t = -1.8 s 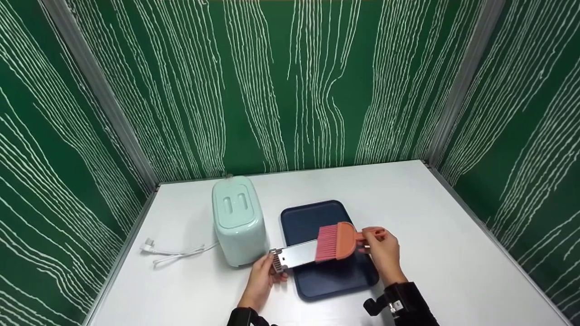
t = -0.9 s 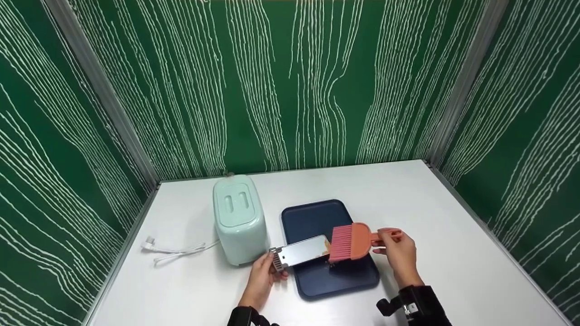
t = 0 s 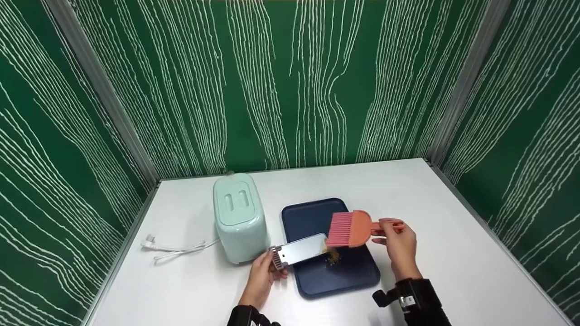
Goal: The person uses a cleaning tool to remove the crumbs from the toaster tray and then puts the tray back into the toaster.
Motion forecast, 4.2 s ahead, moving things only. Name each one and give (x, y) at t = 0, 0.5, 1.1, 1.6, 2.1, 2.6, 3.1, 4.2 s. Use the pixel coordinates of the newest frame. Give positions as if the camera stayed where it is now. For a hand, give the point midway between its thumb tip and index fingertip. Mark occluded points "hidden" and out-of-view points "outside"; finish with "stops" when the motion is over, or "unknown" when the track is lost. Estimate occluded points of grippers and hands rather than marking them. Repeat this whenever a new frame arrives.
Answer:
silver metal crumb tray: (300, 251) (296, 256) (288, 261) (281, 257) (288, 254) (294, 254) (299, 253) (300, 253)
orange brush with pink bristles: (359, 229) (318, 233) (309, 240) (314, 247) (324, 245) (332, 243) (342, 242) (354, 239)
right hand: (392, 219) (352, 224) (339, 230) (345, 235) (354, 232) (362, 229) (372, 228) (383, 227)

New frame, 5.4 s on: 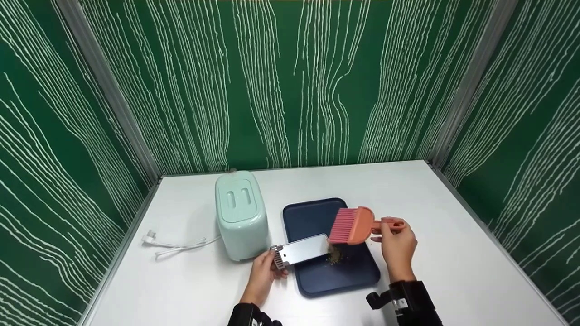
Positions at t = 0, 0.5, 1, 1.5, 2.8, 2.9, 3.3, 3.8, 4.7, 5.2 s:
orange brush with pink bristles: (361, 225) (328, 231) (310, 234) (328, 234) (351, 231) (351, 231) (353, 236) (354, 238) (360, 230) (324, 231)
right hand: (393, 219) (361, 223) (341, 226) (358, 226) (377, 221) (377, 221) (379, 222) (379, 225) (385, 218) (354, 223)

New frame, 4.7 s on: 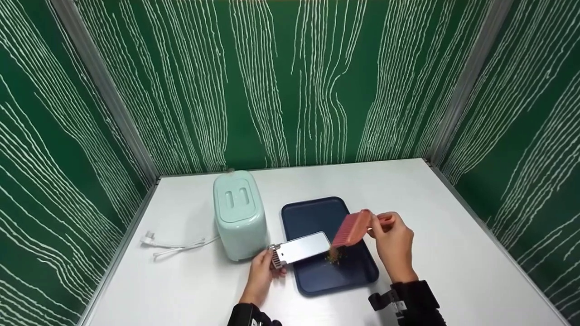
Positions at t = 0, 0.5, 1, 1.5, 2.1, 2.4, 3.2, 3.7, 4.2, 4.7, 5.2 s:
silver metal crumb tray: (301, 249) (299, 253) (290, 259) (277, 255) (283, 254) (285, 253) (298, 251) stops
orange brush with pink bristles: (359, 228) (323, 229) (308, 237) (310, 242) (318, 244) (323, 242) (342, 240) (352, 237) (356, 236) (363, 229) (335, 230)
right hand: (384, 216) (353, 221) (338, 229) (338, 232) (348, 232) (353, 231) (373, 229) (382, 227) (386, 225) (392, 219) (365, 220)

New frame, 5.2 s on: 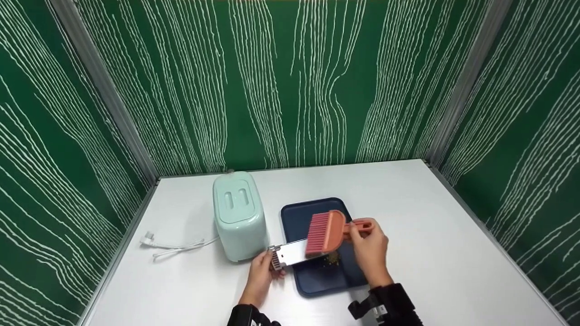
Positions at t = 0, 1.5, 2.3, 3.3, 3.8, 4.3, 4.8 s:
silver metal crumb tray: (297, 253) (284, 255) (299, 252) stops
orange brush with pink bristles: (333, 231) (320, 241) (346, 237) (353, 235) (353, 235) (357, 232) (360, 232)
right hand: (363, 221) (348, 231) (372, 225) (379, 223) (379, 222) (384, 220) (385, 220)

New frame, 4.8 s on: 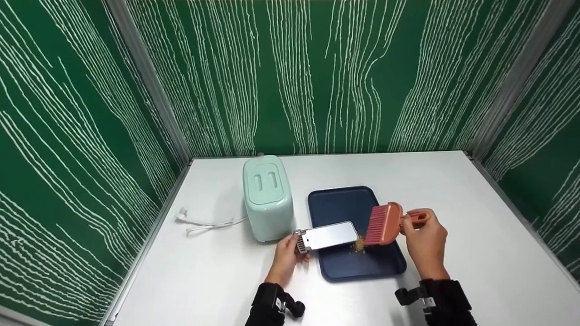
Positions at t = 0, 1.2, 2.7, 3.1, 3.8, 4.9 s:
orange brush with pink bristles: (391, 224) (403, 219) (442, 232) (441, 232) (433, 233) (433, 236)
right hand: (419, 213) (440, 214) (474, 240) (470, 240) (456, 246) (456, 249)

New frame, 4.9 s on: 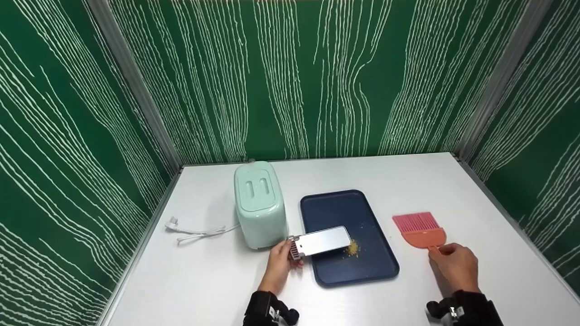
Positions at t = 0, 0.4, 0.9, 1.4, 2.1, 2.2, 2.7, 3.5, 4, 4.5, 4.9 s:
silver metal crumb tray: (320, 242) (321, 242) (319, 239) (320, 234) (323, 228) (322, 227) (319, 228) (323, 231) (320, 234) (317, 238) (315, 246)
left hand: (307, 239) (307, 240) (305, 238) (311, 243) (327, 249) (328, 249) (321, 248) (247, 220) (250, 180) (254, 183) (254, 184)
right hand: (447, 249) (448, 244) (430, 229) (365, 248) (337, 250) (337, 249) (337, 246) (344, 247) (342, 249) (342, 252) (341, 260)

